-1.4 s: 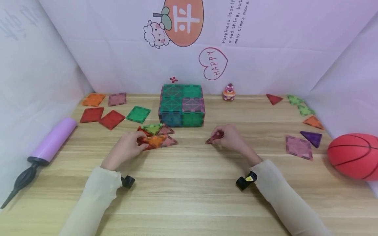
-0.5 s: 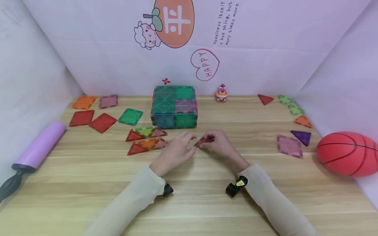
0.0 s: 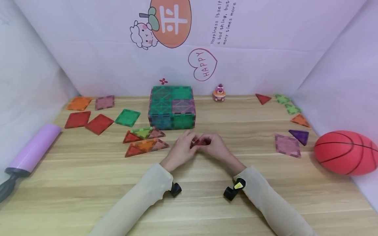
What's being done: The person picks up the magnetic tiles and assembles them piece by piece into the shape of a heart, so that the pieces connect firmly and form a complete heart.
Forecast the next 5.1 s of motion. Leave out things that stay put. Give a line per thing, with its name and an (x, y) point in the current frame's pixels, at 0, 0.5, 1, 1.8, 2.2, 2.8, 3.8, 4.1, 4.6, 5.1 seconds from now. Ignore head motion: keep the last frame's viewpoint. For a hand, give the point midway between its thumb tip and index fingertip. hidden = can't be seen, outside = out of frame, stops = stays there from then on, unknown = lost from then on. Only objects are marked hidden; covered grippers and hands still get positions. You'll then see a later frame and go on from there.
red triangle tile: (263, 99) (263, 99) (263, 99) (250, 112) (246, 117) (239, 124) (207, 142) stops
purple triangle tile: (301, 136) (301, 136) (301, 136) (301, 136) (301, 136) (301, 136) (301, 136) (301, 136) (281, 129) (264, 123)
right hand: (199, 146) (204, 144) (258, 115) (248, 126) (249, 124) (241, 125) (222, 133) (270, 125) (277, 134) (270, 128)

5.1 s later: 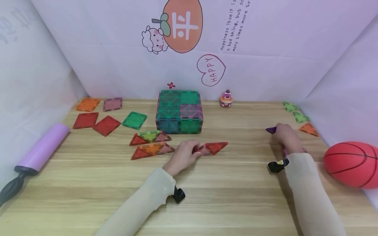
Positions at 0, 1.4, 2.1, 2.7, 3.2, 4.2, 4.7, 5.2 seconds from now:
pink triangle tile: (204, 150) (204, 151) (204, 151) (204, 150) (197, 156) (152, 166) stops
red triangle tile: (216, 147) (215, 147) (215, 147) (215, 147) (209, 152) (165, 162) stops
purple triangle tile: (272, 130) (232, 143) (227, 149) (227, 149) (221, 154) (179, 163) stops
orange triangle tile: (308, 129) (308, 129) (308, 129) (308, 129) (289, 127) (275, 128) (253, 131) (240, 134)
left hand: (204, 154) (204, 154) (204, 153) (204, 153) (197, 160) (154, 170) (155, 170) (156, 163)
right hand: (278, 136) (237, 143) (236, 144) unknown

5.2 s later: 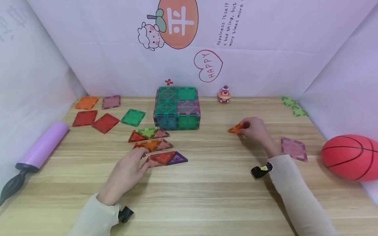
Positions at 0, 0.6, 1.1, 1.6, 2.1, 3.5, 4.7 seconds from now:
orange triangle tile: (237, 128) (225, 131) (218, 138) (216, 142) stops
lime green triangle tile: (299, 111) (299, 111) (299, 111) (299, 111) (299, 111) (268, 118) (228, 139)
left hand: (154, 159) (202, 152) (219, 142) stops
right hand: (242, 129) (229, 132) (222, 142) (223, 143) (284, 115) (272, 126) (229, 142)

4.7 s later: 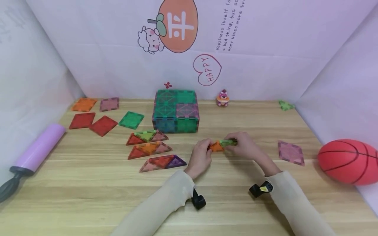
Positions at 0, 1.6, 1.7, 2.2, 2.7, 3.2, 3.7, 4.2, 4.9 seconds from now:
lime green triangle tile: (286, 106) (272, 113) (269, 115) (259, 130) (257, 134) (244, 145) (238, 145) (236, 145) (238, 148)
pink square tile: (291, 153) (291, 153) (291, 153) (291, 153) (291, 153) (291, 153) (291, 153) (291, 153) (268, 154)
right hand: (228, 146) (267, 131) (265, 131) (255, 140) (260, 135) (250, 149) (244, 148) (235, 150) unknown

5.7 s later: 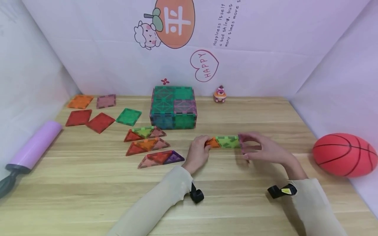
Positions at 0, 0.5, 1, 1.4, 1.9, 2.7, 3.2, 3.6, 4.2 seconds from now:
red triangle tile: (160, 157) (160, 157) (160, 157) (160, 157) (191, 163) (213, 163) stops
purple triangle tile: (174, 158) (174, 158) (174, 158) (174, 158) (201, 165) (226, 166) stops
orange triangle tile: (213, 143) (213, 143) (212, 143) (208, 143) (203, 143) (198, 143) stops
lime green triangle tile: (224, 141) (223, 140) (222, 140) (221, 140) (215, 140) (211, 141) stops
lime green triangle tile: (234, 143) (235, 143) (233, 143) (231, 143) (226, 143) (221, 144) stops
pink square tile: (243, 147) (245, 150) (244, 151) (243, 152) (237, 152) (231, 153) stops
left hand: (216, 143) (214, 142) (214, 141) (172, 151) (190, 164) (210, 166) (143, 133) (107, 116) (110, 121)
right hand: (245, 145) (246, 148) (245, 149) (243, 149) (237, 149) (232, 153) stops

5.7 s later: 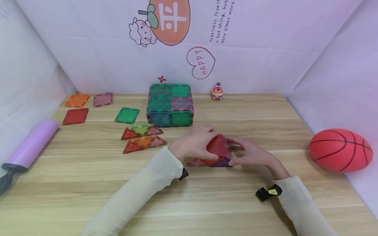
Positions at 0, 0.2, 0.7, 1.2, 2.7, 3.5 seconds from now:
green square tile: (127, 115) (127, 115) (127, 115) (127, 115) (114, 106) (179, 146)
left hand: (223, 146) (221, 145) (176, 119) (116, 111) (122, 106) (187, 144)

